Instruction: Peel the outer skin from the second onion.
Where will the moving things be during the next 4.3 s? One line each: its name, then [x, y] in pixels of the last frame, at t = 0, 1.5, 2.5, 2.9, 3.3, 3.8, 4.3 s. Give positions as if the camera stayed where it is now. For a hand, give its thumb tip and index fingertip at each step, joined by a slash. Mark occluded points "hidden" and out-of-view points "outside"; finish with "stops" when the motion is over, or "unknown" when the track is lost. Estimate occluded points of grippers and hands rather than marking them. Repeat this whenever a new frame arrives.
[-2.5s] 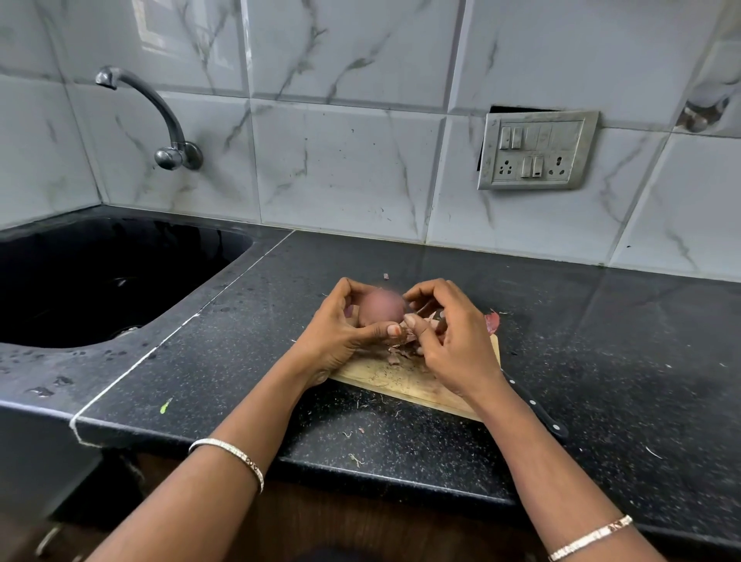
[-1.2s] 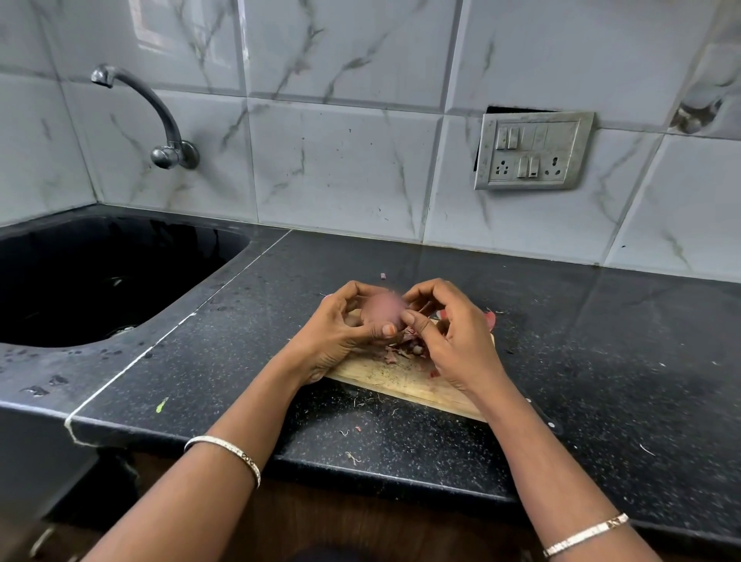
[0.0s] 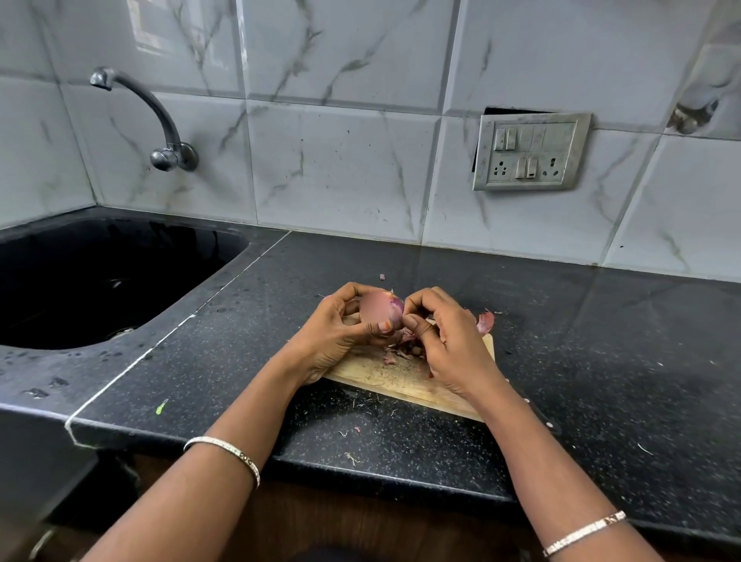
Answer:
red onion: [381, 311] [379, 313] [378, 297] [370, 292] [379, 308] [383, 314] [384, 315]
left hand: [390, 329]/[383, 298] [390, 344]/[392, 296] [376, 299]/[376, 295] [361, 284]/[371, 294] [392, 335]/[389, 288] [391, 341]/[394, 290] [393, 345]/[392, 292]
right hand: [404, 315]/[403, 318] [400, 317]/[404, 313] [406, 323]/[405, 322] [429, 325]/[418, 314] [399, 311]/[403, 302] [399, 319]/[405, 313] [401, 320]/[407, 316]

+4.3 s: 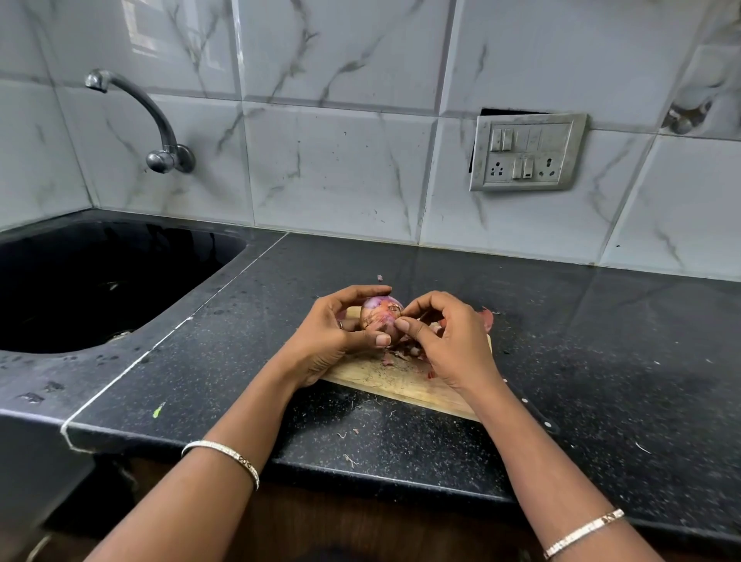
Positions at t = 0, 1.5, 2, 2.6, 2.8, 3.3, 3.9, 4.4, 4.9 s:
red onion: [382, 316] [382, 317] [381, 312] [378, 306] [380, 309] [381, 315] [381, 321] [378, 305] [370, 297]
left hand: [391, 346]/[390, 293] [392, 335]/[388, 299] [381, 320]/[380, 295] [376, 313]/[375, 293] [388, 329]/[382, 296] [390, 339]/[389, 301] [389, 343]/[390, 302] [378, 305]/[383, 299] [354, 274]/[380, 301]
right hand: [399, 321]/[405, 317] [397, 315]/[402, 301] [404, 324]/[405, 321] [416, 324]/[418, 322] [405, 314]/[405, 299] [403, 317]/[405, 310] [401, 322]/[402, 319] [402, 321]/[402, 320] [410, 334]/[409, 328]

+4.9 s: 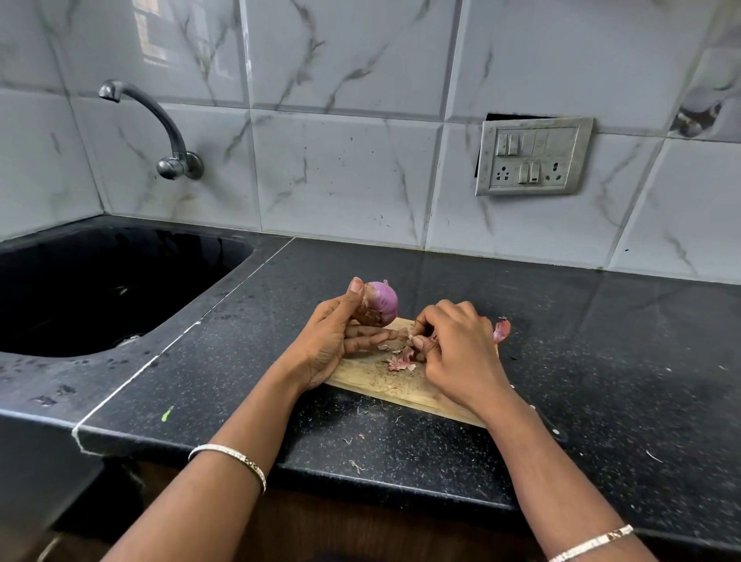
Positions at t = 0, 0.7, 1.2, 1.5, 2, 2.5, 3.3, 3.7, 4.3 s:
red onion: [376, 302] [394, 313] [391, 320] [393, 330] [388, 327] [388, 328] [387, 329] [387, 322] [384, 321]
left hand: [360, 280]/[386, 306] [386, 306]/[387, 305] [396, 338]/[399, 302] [398, 356]/[402, 312] [397, 357]/[396, 308] [397, 358]/[397, 309] [396, 359]/[397, 310] [396, 346]/[394, 307] [392, 341]/[393, 306]
right hand: [416, 339]/[415, 334] [402, 323]/[407, 298] [413, 309]/[425, 305] [416, 310]/[417, 314] [397, 323]/[408, 315] [403, 326]/[408, 320] [405, 328]/[409, 326] [410, 324]/[413, 325] [405, 322]/[405, 311]

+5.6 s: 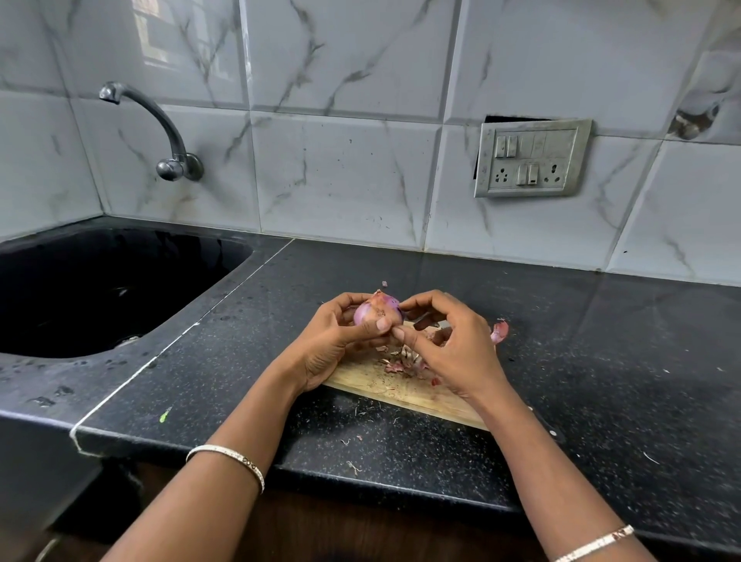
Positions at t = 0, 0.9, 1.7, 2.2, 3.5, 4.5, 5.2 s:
red onion: [379, 315] [384, 330] [380, 315] stops
left hand: [389, 327]/[380, 305] [392, 368]/[392, 311] [384, 323]/[386, 305] [381, 321]/[385, 302] [390, 340]/[396, 313] [387, 313]/[403, 318] [387, 314]/[404, 315]
right hand: [395, 328]/[403, 311] [401, 327]/[405, 326] [424, 325]/[423, 323] [420, 336]/[420, 314] [401, 336]/[403, 332] [394, 333]/[407, 321] [394, 329]/[403, 321]

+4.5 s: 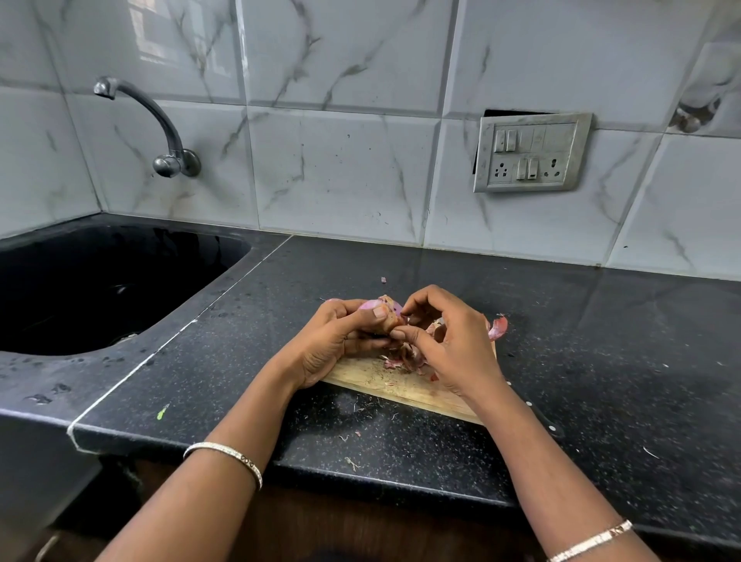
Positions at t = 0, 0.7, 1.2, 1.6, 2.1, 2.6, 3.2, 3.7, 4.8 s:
left hand: [385, 309]/[401, 314] [385, 309]/[402, 311] [385, 313]/[398, 320] [381, 305]/[401, 311] [382, 305]/[401, 316] [382, 301]/[403, 312] [379, 299]/[401, 306] [403, 346]/[381, 300] [397, 362]/[385, 302]
right hand: [393, 328]/[406, 317] [392, 325]/[402, 317] [391, 327]/[401, 315] [388, 329]/[405, 310] [390, 325]/[401, 312] [394, 325]/[402, 322] [409, 314]/[409, 296] [399, 318]/[405, 296] [413, 322]/[403, 302]

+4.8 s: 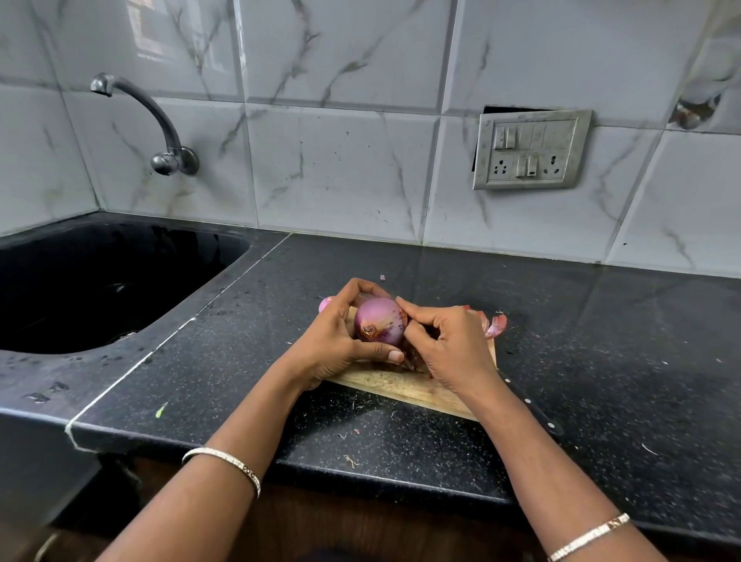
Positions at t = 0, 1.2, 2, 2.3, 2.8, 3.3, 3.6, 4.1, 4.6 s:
left hand: [396, 360]/[383, 299] [395, 341]/[391, 289] [387, 326]/[394, 303] [387, 332]/[390, 301] [400, 358]/[388, 299] [400, 357]/[384, 299] [396, 356]/[383, 301] [384, 342]/[383, 295] [373, 331]/[400, 310]
right hand: [412, 319]/[402, 299] [421, 302]/[419, 307] [427, 300]/[424, 306] [434, 309]/[429, 298] [402, 311]/[403, 300] [413, 316]/[406, 300] [418, 312]/[407, 298] [428, 313]/[416, 296] [390, 324]/[400, 301]

